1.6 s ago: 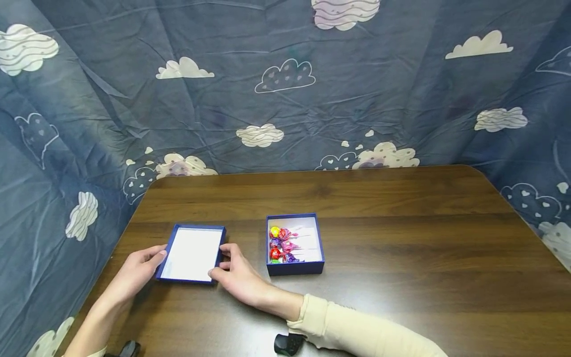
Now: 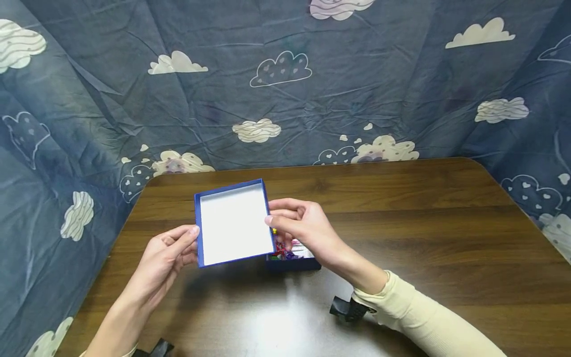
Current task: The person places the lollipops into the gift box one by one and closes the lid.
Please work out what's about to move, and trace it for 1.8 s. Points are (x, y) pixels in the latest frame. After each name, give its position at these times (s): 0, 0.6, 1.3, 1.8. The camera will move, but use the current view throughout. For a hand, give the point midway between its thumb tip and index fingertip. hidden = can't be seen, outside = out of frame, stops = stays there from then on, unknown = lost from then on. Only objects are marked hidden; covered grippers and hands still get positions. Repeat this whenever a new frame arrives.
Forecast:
blue gift box lid: (235, 223) (268, 203) (290, 218) (291, 228)
left hand: (212, 229) (250, 214) (269, 217) (274, 227)
right hand: (275, 213) (313, 202) (325, 208) (325, 220)

